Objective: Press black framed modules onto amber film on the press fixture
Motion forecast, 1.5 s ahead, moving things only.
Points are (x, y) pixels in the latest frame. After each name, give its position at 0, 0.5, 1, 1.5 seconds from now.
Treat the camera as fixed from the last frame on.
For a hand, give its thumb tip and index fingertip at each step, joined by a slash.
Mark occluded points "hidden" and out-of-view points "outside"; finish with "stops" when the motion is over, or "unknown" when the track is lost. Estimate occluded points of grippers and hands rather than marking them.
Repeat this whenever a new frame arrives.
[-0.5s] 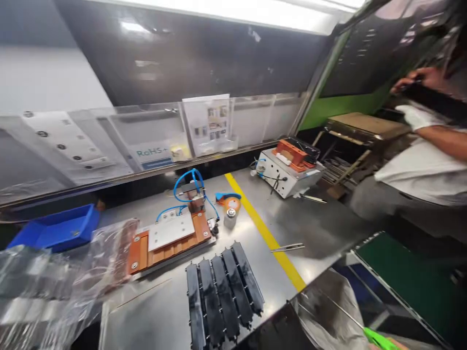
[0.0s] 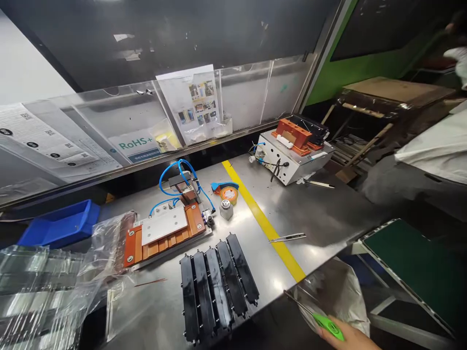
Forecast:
amber film sheet: hidden hidden (179, 268) (157, 292)

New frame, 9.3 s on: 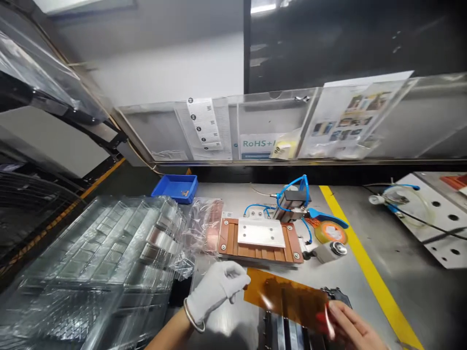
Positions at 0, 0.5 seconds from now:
amber film sheet: (287, 299) (262, 235)
left hand: (247, 278)/(245, 284) (239, 232)/(236, 237)

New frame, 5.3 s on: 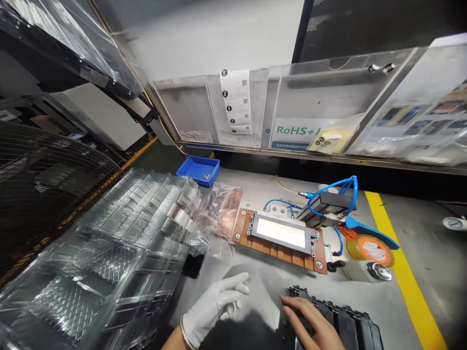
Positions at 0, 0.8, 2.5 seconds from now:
amber film sheet: (282, 233) (282, 233) (272, 313)
black framed module: (287, 329) (298, 321) (278, 308)
left hand: (240, 298)/(247, 277) (289, 253)/(289, 229) (229, 264)/(236, 260)
right hand: (282, 312)/(274, 302) (299, 310)/(292, 299) (323, 331)/(304, 297)

